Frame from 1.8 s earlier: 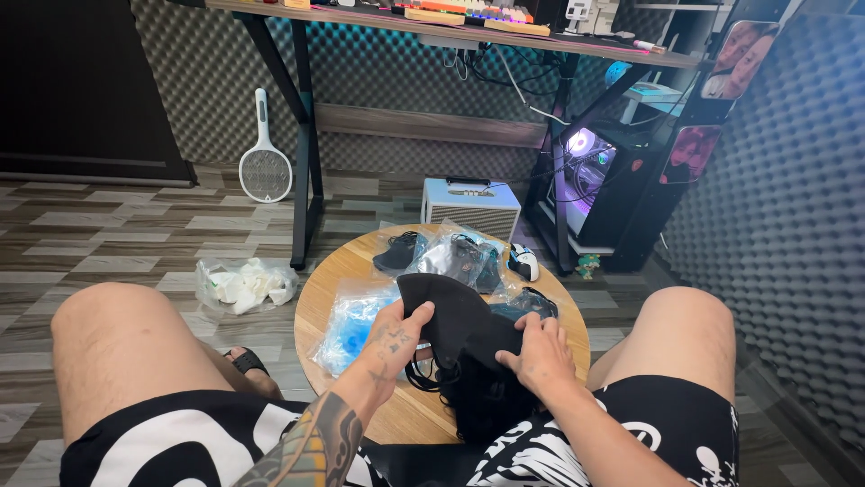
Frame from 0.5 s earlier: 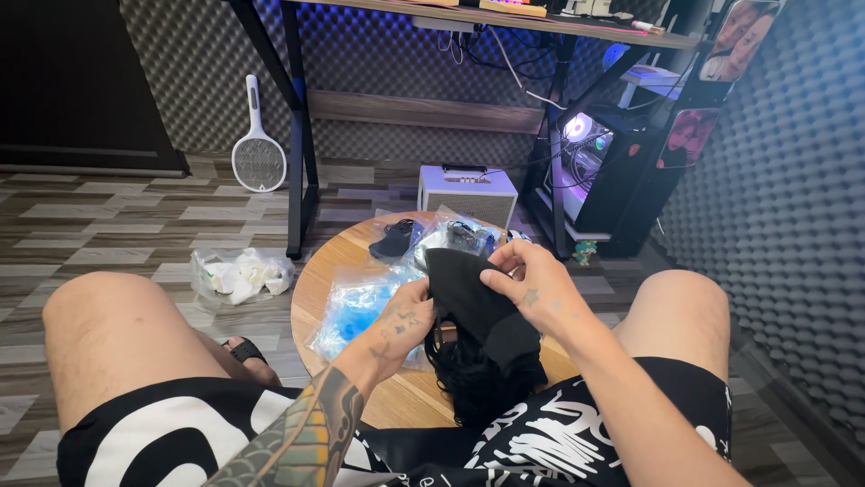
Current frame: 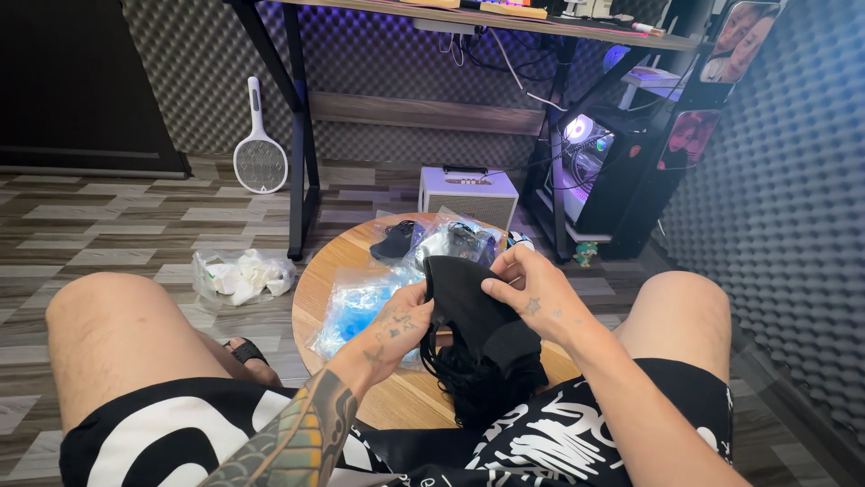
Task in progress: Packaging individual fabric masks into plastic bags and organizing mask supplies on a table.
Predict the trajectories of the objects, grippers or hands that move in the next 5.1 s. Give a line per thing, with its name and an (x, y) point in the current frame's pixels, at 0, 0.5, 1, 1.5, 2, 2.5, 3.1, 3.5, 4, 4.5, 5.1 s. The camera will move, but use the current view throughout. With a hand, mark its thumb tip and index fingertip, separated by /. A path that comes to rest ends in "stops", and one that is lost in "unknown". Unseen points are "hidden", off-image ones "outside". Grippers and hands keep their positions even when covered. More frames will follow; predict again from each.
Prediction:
stack of black fabric masks: (457, 296) (471, 299) (451, 297) (446, 293) (446, 293) (432, 297) (454, 293) (462, 291) (462, 300) (433, 296) (432, 293)
black fabric mask: (514, 344) (514, 344) (514, 344) (497, 331) (507, 316) (513, 306) (473, 287) (475, 286) hidden hidden hidden
black fabric mask: hidden hidden hidden hidden hidden hidden (509, 340) (509, 340) (509, 340) (509, 340) (489, 327)
left hand: (471, 276)/(476, 297) (474, 293)/(474, 297) (446, 289)/(440, 285) (445, 286)/(436, 283) (445, 287)/(436, 283) (432, 286)/(423, 287) (466, 296)/(465, 307) (476, 287)/(478, 300) (466, 290)/(469, 302) (432, 285)/(430, 290) (429, 281)/(416, 283)
right hand: (489, 286)/(494, 274) (484, 288)/(484, 276) (504, 328)/(512, 313) (508, 332)/(521, 316) (520, 311)/(523, 305) (538, 291)/(538, 282) (490, 278)/(490, 273) (492, 279)/(494, 263) (482, 286)/(484, 279) (497, 304)/(501, 300) (505, 334)/(523, 312)

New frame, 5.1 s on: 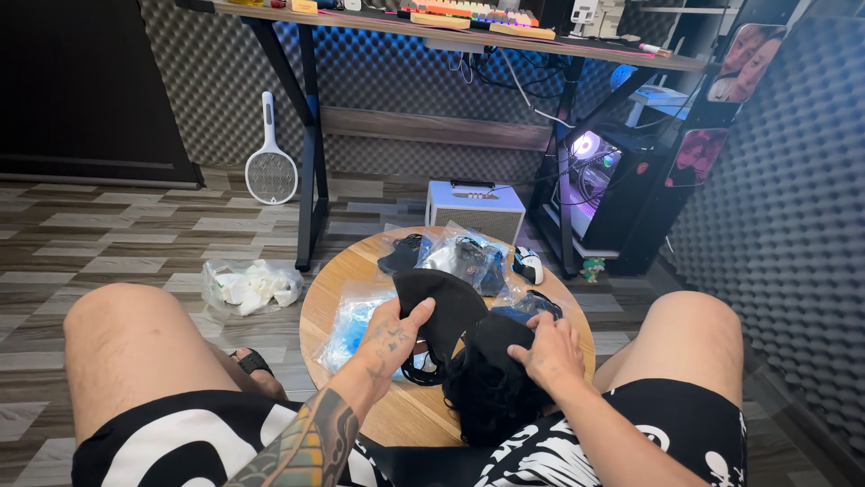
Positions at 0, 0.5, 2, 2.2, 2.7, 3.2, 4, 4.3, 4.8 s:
stack of black fabric masks: (441, 306) (441, 306) (453, 296) (459, 299) (466, 310) (473, 311) stops
black fabric mask: (500, 342) (509, 336) (498, 306) (495, 308) (501, 324) hidden hidden hidden hidden
left hand: (439, 294)/(425, 296) (440, 294)/(425, 296) (478, 293)/(482, 311) (478, 293)/(482, 312) (467, 287)/(476, 319) (466, 286)/(474, 301) (436, 255)/(454, 258) (438, 261)/(454, 259) (472, 305)/(467, 319)
right hand: (512, 349)/(531, 327) (524, 327)/(530, 324) (505, 296)/(510, 283) (502, 295)/(507, 282) (487, 302)/(497, 289) (493, 283)/(482, 294) (492, 291)/(480, 309) (491, 290)/(478, 306) (493, 277)/(478, 290)

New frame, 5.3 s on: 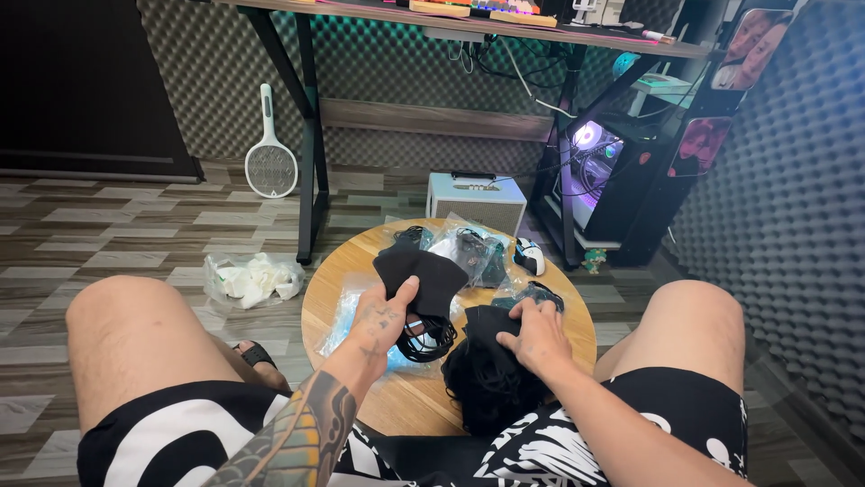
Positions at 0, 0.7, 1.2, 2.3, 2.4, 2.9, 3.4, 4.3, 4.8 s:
stack of black fabric masks: (422, 284) (421, 287) (418, 287) (466, 298) (472, 297) (479, 292) (494, 282) (433, 289) (427, 295)
black fabric mask: (493, 331) (513, 329) (528, 296) (480, 292) (480, 291) hidden hidden hidden hidden
black fabric mask: hidden hidden hidden (520, 351) (520, 351) (520, 351) (520, 351) (520, 351) (497, 338)
left hand: (421, 276)/(409, 290) (419, 277)/(407, 287) (418, 280)/(411, 292) (472, 285)/(479, 311) (453, 257)/(482, 297) (482, 291)/(487, 301) (475, 305)/(472, 310) (430, 281)/(427, 287) (422, 288)/(420, 296)
right hand: (501, 339)/(516, 319) (520, 318)/(526, 310) (546, 270)/(541, 267) (483, 272)/(488, 262) (486, 269)/(489, 259) (493, 257)/(487, 272) (512, 251)/(502, 266) (518, 296)/(514, 304) (511, 348)/(528, 324)

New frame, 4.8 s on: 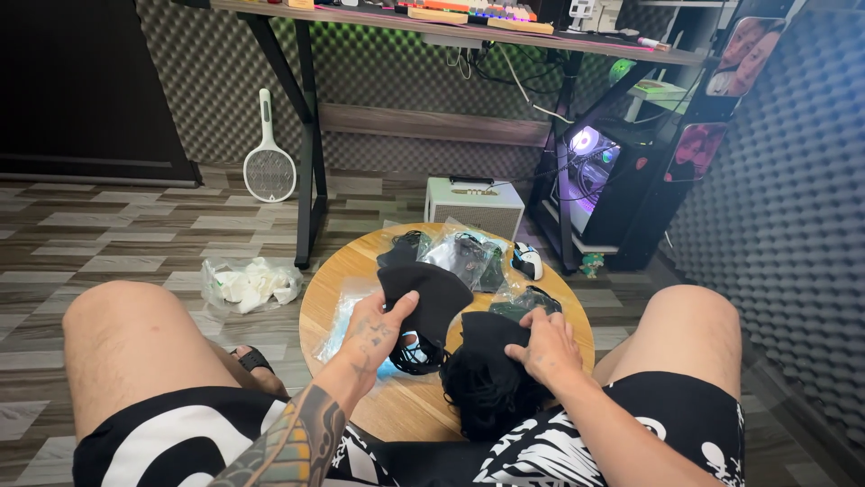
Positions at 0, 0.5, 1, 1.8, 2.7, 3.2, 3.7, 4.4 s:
stack of black fabric masks: (426, 298) (428, 299) (427, 305) (460, 302) (449, 291) (440, 291) (440, 297) (441, 289)
black fabric mask: (495, 340) (513, 329) (506, 296) (479, 300) hidden hidden hidden hidden
black fabric mask: hidden hidden hidden (512, 351) (512, 351) (498, 340) (503, 338) (492, 288)
left hand: (420, 291)/(418, 299) (421, 291)/(421, 298) (440, 300)/(437, 310) (454, 259)/(466, 295) (446, 285)/(438, 286) (442, 279)/(427, 279) (440, 287)/(430, 289) (464, 286)/(454, 291)
right hand: (509, 351)/(525, 327) (529, 334)/(539, 325) (518, 278)/(507, 279) (500, 294)/(498, 287) (509, 298)/(506, 306) (514, 348)/(530, 327) (530, 328)/(534, 321) (510, 273)/(509, 267)

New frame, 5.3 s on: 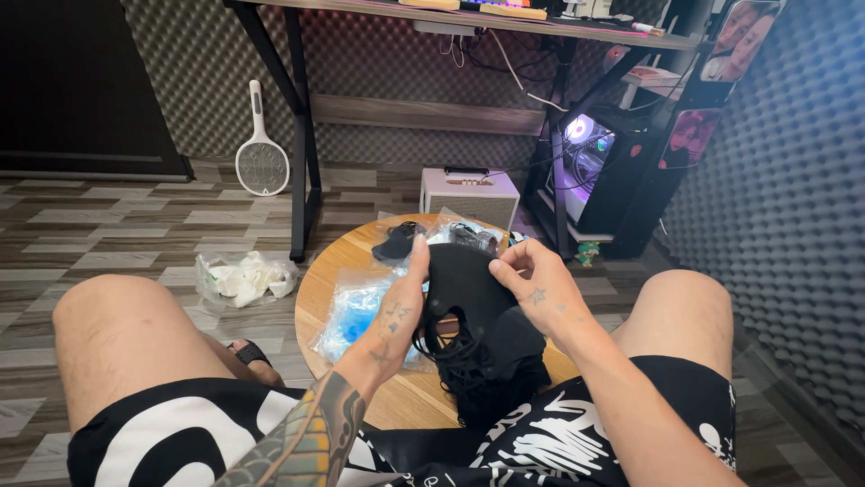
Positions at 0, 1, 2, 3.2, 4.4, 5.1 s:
stack of black fabric masks: (464, 284) (477, 276) (453, 305) (411, 301) (479, 279) (526, 294)
black fabric mask: (515, 338) (515, 338) (515, 338) (515, 275) (486, 269) hidden
left hand: (438, 242)/(452, 270) (437, 224)/(450, 219) (456, 294)/(436, 291) (416, 290)/(405, 293) (481, 268)/(469, 265) (371, 336)/(326, 335)
right hand: (494, 266)/(501, 266) (497, 260)/(496, 283) (505, 281)/(497, 287) (535, 262)/(528, 260) (476, 261)/(492, 280) (528, 275)/(545, 297)

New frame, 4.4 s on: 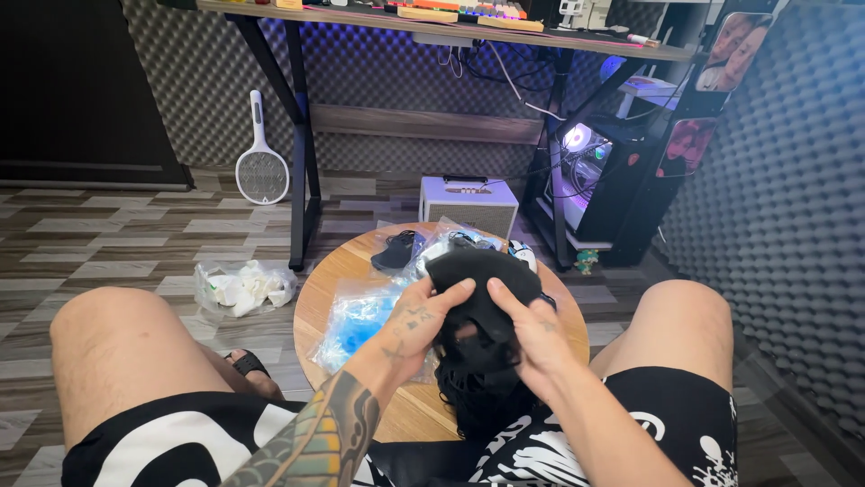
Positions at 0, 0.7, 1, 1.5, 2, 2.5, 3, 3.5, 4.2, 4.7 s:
stack of black fabric masks: (480, 289) (527, 304) (518, 303) (502, 305) (505, 305) (499, 309) (431, 316) (417, 314) (493, 176) (506, 265)
clear plastic bag: (357, 326) (357, 326) (402, 324) (412, 317) (413, 315) (409, 318) (396, 320) (386, 310) (432, 167) (484, 219)
left hand: (482, 279)/(470, 276) (371, 345)/(325, 344) (364, 374)/(331, 353) (385, 370)/(357, 361) (391, 340)/(357, 356) (357, 330)/(361, 314) (367, 308)/(351, 323) (368, 306)/(353, 322) (353, 333)/(334, 344) (417, 207)/(415, 210)
right hand: (477, 271)/(492, 291) (528, 286)/(545, 307) (524, 285)/(541, 299) (501, 288)/(522, 303) (506, 289)/(526, 303) (497, 293)/(513, 308) (439, 296)/(435, 321) (421, 291)/(429, 311) (501, 164)/(500, 183) (512, 253)/(518, 243)

